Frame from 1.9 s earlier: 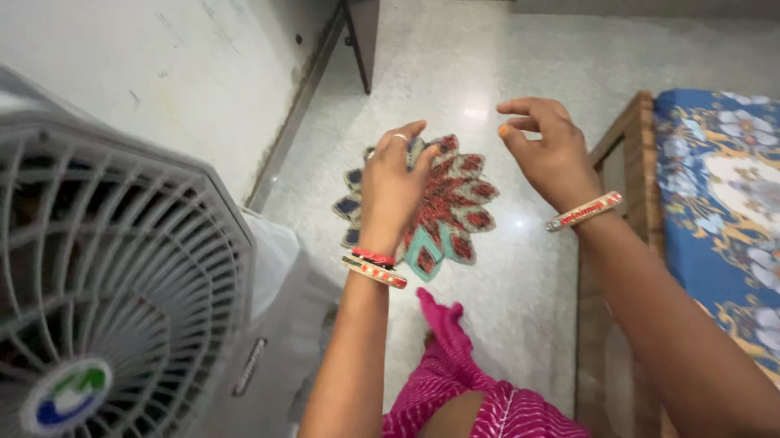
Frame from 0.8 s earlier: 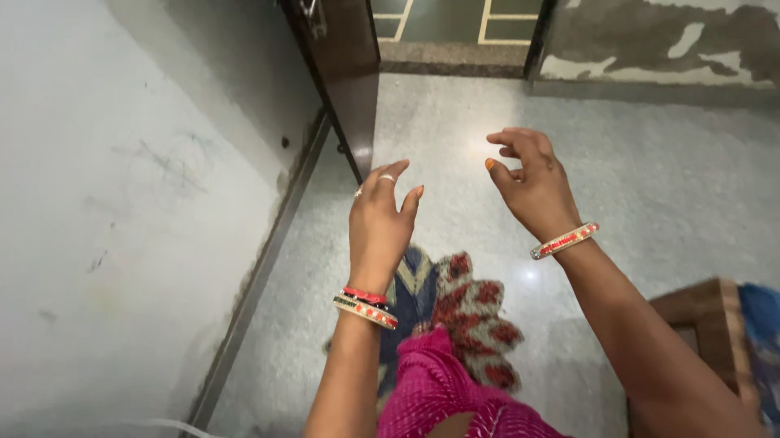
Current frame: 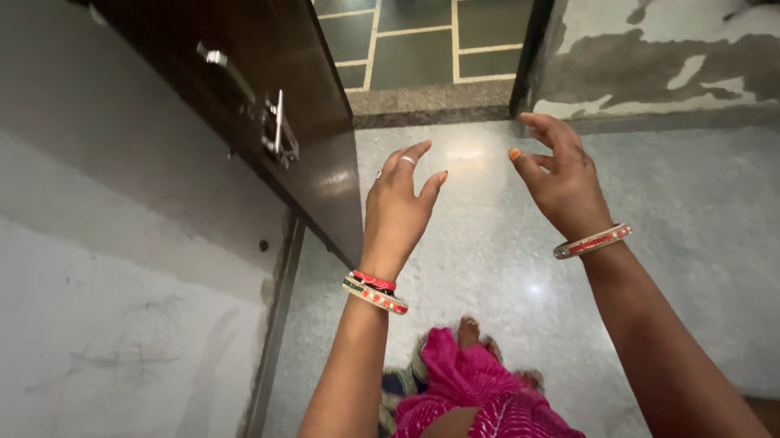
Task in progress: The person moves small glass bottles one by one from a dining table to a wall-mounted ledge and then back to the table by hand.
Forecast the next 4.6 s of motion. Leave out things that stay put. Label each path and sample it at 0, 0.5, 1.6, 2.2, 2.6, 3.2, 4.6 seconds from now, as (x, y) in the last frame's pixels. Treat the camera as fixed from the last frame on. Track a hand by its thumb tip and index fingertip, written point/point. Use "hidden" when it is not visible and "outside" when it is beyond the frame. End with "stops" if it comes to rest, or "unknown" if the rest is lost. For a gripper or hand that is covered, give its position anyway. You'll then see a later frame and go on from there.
left hand: (443, 174)/(424, 144) (413, 38)/(397, 12) outside outside outside outside outside
right hand: (514, 151)/(524, 115) (473, 17)/outside outside outside outside outside outside

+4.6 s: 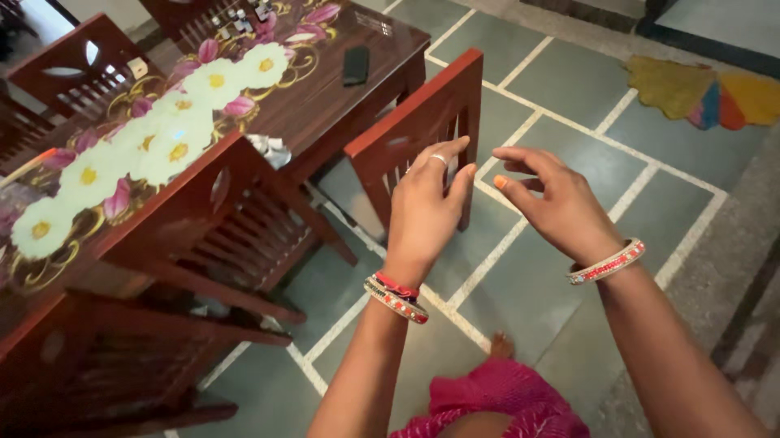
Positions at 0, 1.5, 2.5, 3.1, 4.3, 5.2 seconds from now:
dark glass bottle with green-logo white cap: (244, 22) (244, 22) (244, 22) (244, 22) (257, 26) outside
left hand: (471, 170)/(462, 144) outside outside outside (271, 51)/(254, 50) outside
right hand: (499, 183)/(499, 154) outside outside outside (274, 14)/(255, 11) outside

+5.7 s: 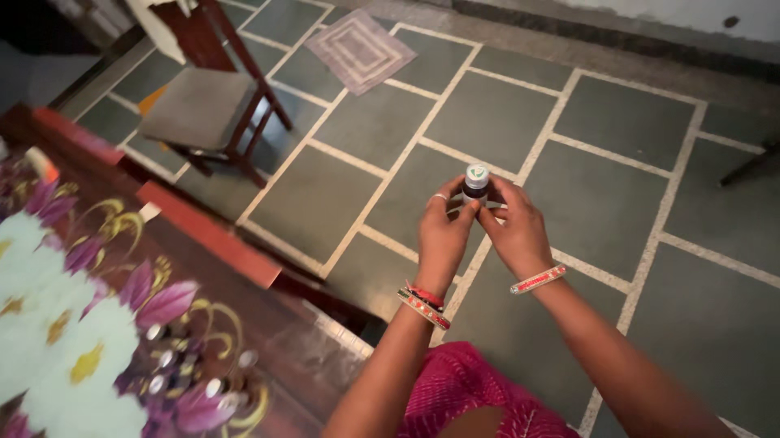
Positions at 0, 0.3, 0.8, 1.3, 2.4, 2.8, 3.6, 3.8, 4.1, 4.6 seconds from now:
dark glass bottle with green-logo white cap: (475, 184) (547, 96) outside outside outside outside outside outside outside outside
left hand: (475, 203)/(461, 177) (538, 121)/(528, 101) (622, 3)/outside outside outside outside outside outside outside outside
right hand: (478, 208)/(487, 172) (542, 125)/(554, 98) (619, 13)/outside outside outside outside outside outside outside outside

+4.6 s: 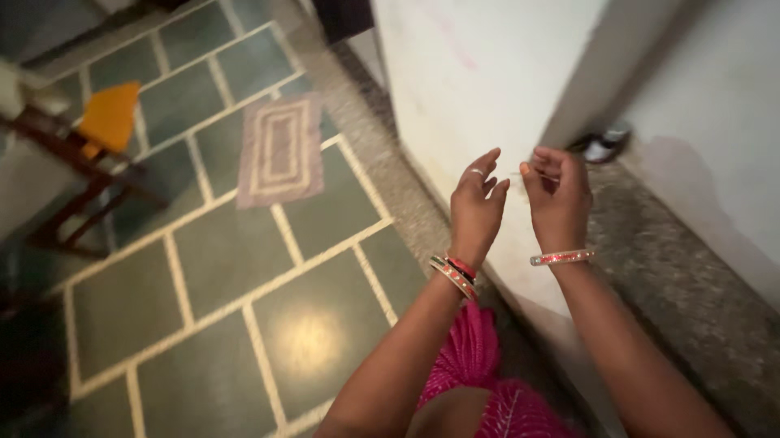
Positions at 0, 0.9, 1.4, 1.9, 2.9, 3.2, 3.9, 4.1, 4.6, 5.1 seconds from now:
left hand: (504, 181)/(495, 150) outside outside outside outside outside outside outside outside outside
right hand: (524, 166)/(541, 154) (23, 394)/(21, 388) outside outside outside outside outside outside outside outside

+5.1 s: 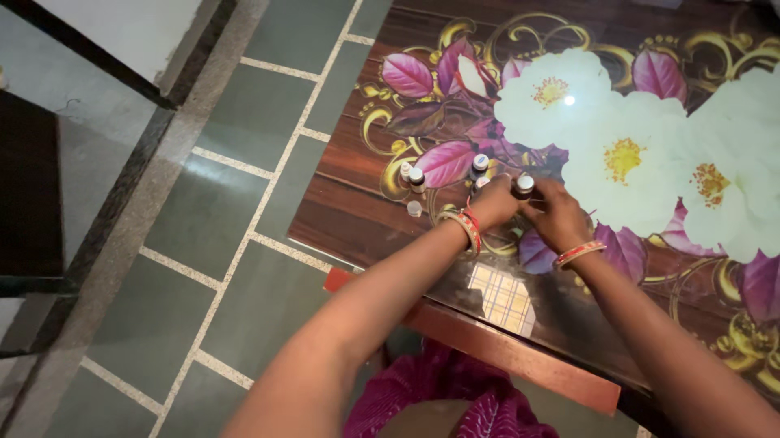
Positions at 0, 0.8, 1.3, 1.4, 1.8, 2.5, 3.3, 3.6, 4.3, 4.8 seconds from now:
small brown glass bottle with white cap: (523, 187) (247, 278) outside outside outside outside outside outside outside outside
left hand: (528, 201)/(514, 187) (274, 276)/(240, 244) outside outside outside outside outside outside outside outside
right hand: (522, 204)/(527, 183) (296, 267)/(285, 228) outside outside outside outside outside outside outside outside

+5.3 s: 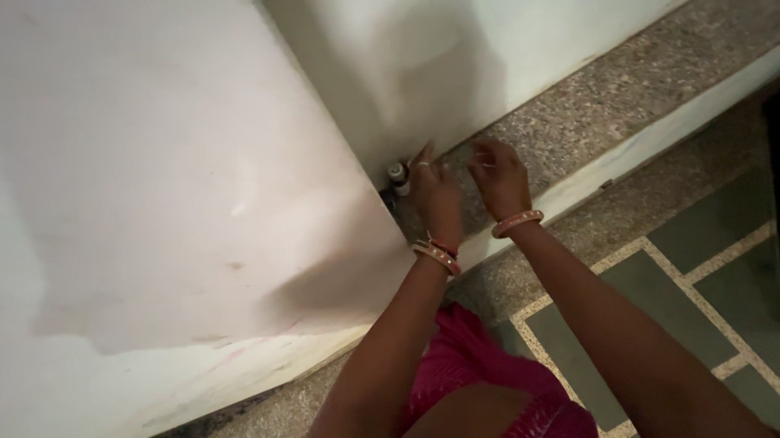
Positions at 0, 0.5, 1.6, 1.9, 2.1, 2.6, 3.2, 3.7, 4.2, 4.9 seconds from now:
left hand: (444, 164)/(429, 144) (571, 185)/(562, 153) unknown
right hand: (472, 165)/(478, 141) (618, 193)/(628, 177) unknown

